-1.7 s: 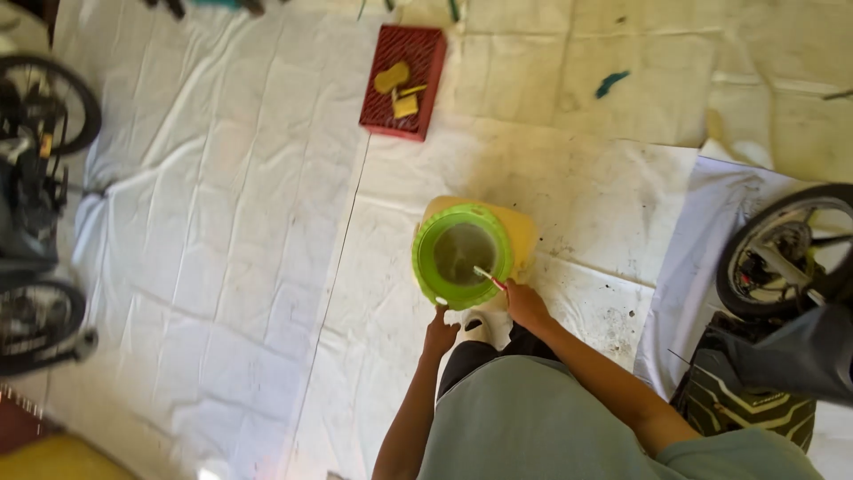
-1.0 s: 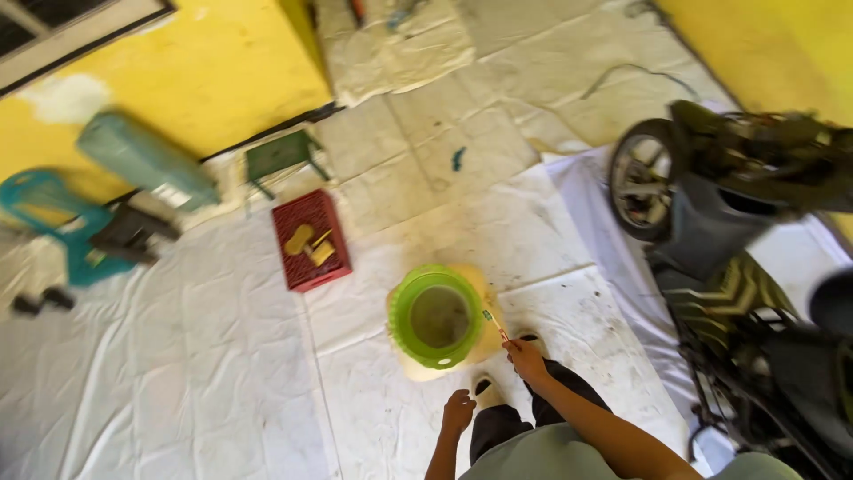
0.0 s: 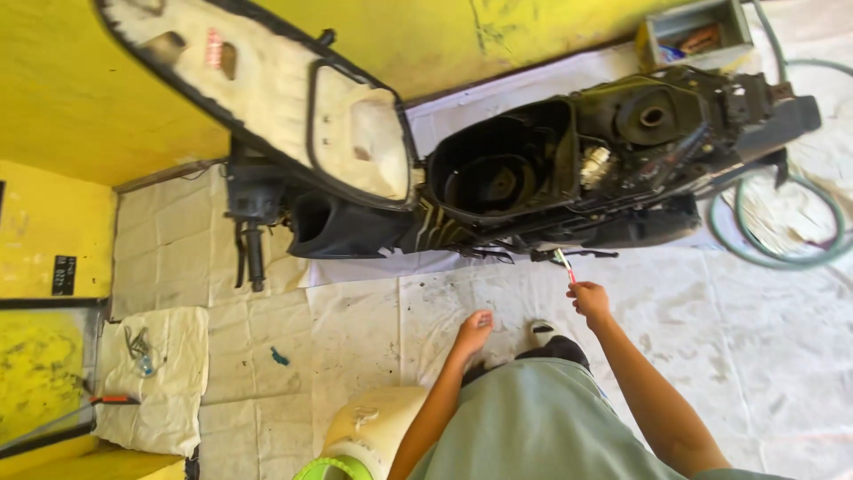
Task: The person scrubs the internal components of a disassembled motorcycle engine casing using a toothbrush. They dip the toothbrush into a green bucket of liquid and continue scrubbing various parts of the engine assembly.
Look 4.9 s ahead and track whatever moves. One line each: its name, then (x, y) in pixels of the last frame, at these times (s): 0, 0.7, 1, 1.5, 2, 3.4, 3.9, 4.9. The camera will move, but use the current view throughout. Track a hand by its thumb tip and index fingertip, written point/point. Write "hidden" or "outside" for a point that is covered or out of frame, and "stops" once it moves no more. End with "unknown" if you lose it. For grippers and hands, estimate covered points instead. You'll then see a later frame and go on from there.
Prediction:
pink and white toothbrush: (569, 271) (536, 196) (546, 158) (537, 162) (527, 179) (535, 181) (535, 200) (516, 216)
left hand: (495, 324)/(493, 311) (490, 227)/(490, 233) (499, 225)/(499, 238) (491, 220)/(493, 233) (493, 218)/(495, 232) (497, 235)/(500, 242) (492, 232)/(493, 240) (473, 225)/(482, 238)
right hand: (570, 284)/(571, 286) (545, 205)/(544, 200) (559, 165)/(554, 157) (550, 163)/(545, 161) (541, 184)/(536, 178) (541, 189)/(545, 185) (539, 215)/(542, 208) (518, 230)/(521, 220)

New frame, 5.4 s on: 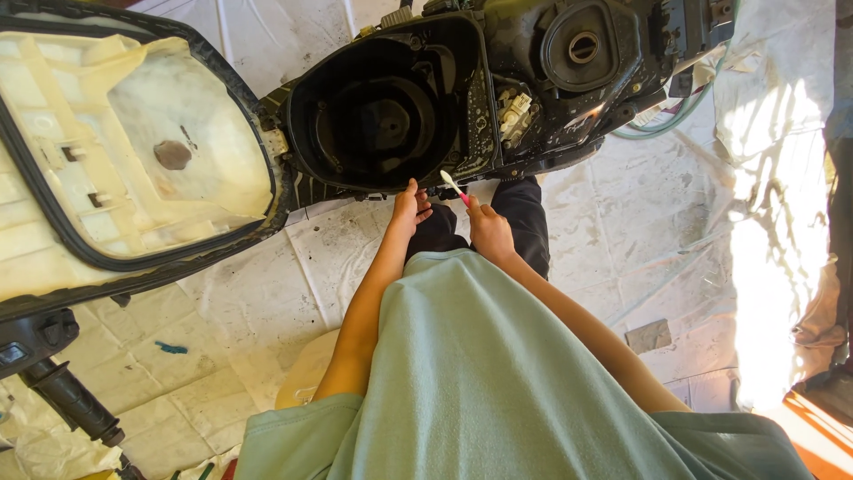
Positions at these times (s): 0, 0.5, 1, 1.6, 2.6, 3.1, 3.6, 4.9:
pink and white toothbrush: (460, 192) (458, 188) (471, 176) (503, 182) (509, 162) (512, 175) (512, 178) (514, 117)
right hand: (467, 208)/(469, 195) (468, 203)/(468, 194) (482, 192)/(484, 180) (512, 197)/(512, 184) (500, 186)/(506, 174) (506, 196)/(512, 184) (506, 199)/(513, 185) (520, 134)/(521, 118)

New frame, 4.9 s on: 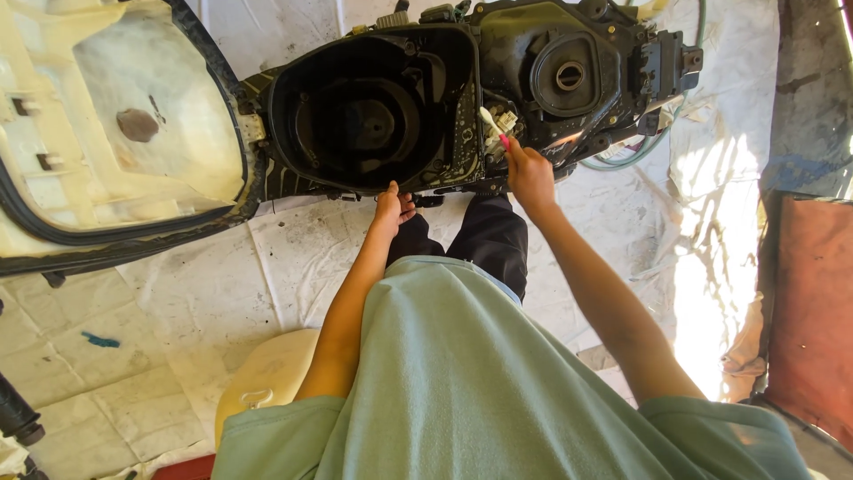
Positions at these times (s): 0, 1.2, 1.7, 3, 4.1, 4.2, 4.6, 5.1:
pink and white toothbrush: (500, 133) (502, 172) (496, 106) (497, 104) (497, 105) (500, 120) (501, 120) (508, 99)
right hand: (504, 151)/(506, 136) (518, 180)/(511, 170) (513, 120)/(508, 105) (503, 121)/(504, 114) (494, 128)/(495, 116) (497, 141)/(500, 134) (497, 140)/(500, 130) (519, 116)/(518, 102)

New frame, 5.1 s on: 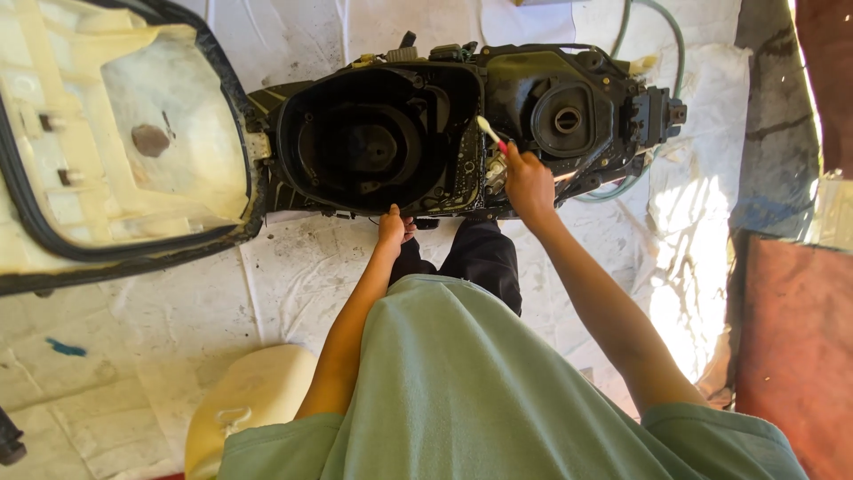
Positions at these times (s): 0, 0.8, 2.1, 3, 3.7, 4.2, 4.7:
pink and white toothbrush: (497, 140) (499, 96) (484, 78) (499, 95) (495, 95) (499, 89) (507, 187)
left hand: (392, 203)/(402, 213) (406, 199)/(415, 211) (394, 206)/(366, 214) (388, 205)/(357, 211) stops
right hand: (507, 156)/(506, 143) (521, 107)/(522, 98) (507, 83)/(508, 83) (509, 117)/(515, 114) (495, 117)/(500, 118) (502, 112)/(507, 111) (515, 207)/(516, 205)

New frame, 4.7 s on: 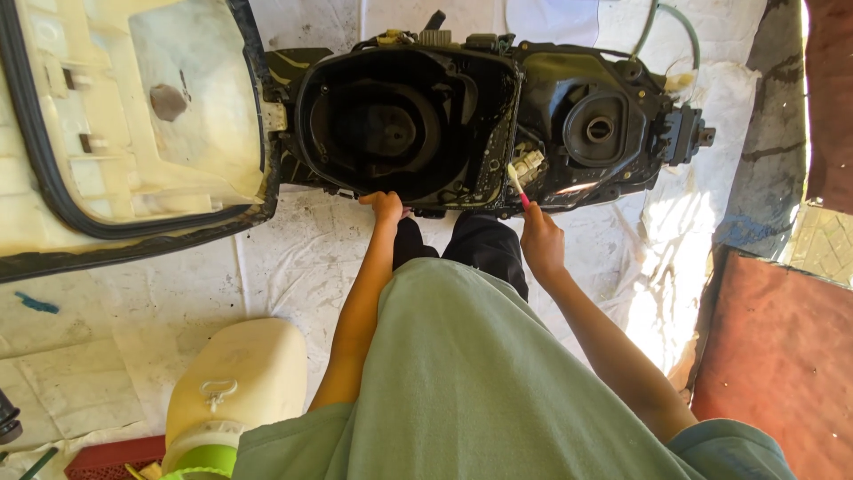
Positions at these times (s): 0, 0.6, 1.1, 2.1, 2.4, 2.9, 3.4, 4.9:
pink and white toothbrush: (520, 191) (488, 230) (473, 243) (456, 225) (464, 225) (471, 220) (441, 230) (511, 222)
left hand: (390, 194)/(360, 197) (395, 199)/(376, 199) (382, 201)/(368, 204) (379, 219)/(372, 211) (383, 216)/(377, 209) (385, 215)/(378, 207) (389, 205)/(384, 197) (395, 195)/(389, 188)
right hand: (525, 211)/(526, 209) (493, 252)/(496, 246) (485, 260)/(485, 252) (478, 237)/(467, 229) (487, 228)/(478, 225) (494, 220)/(488, 219) (464, 224)/(461, 228) (533, 220)/(530, 223)

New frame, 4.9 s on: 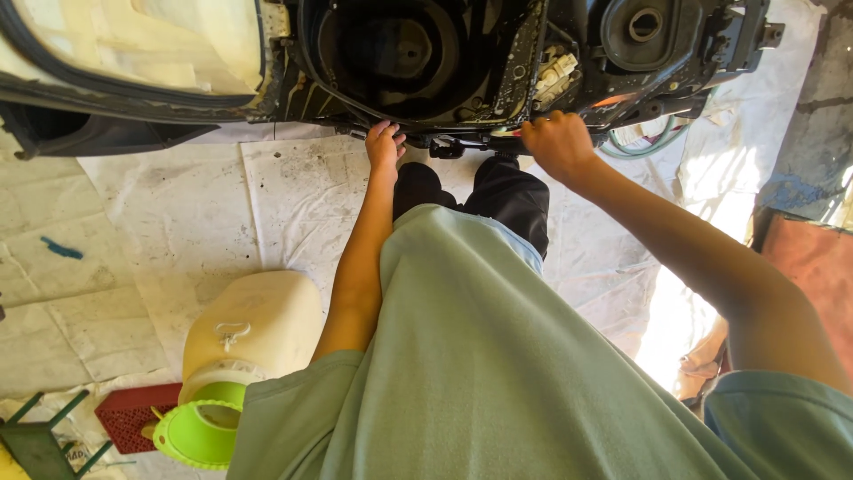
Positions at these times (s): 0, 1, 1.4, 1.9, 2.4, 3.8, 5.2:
pink and white toothbrush: (512, 133) (504, 135) (507, 140) (477, 127) (484, 120) (462, 121) (475, 109)
right hand: (536, 130)/(533, 133) (522, 128)/(522, 138) (527, 134)/(527, 141) (496, 144)/(492, 140) (500, 134)/(500, 131) (483, 131)/(478, 127) (499, 112)/(495, 114)

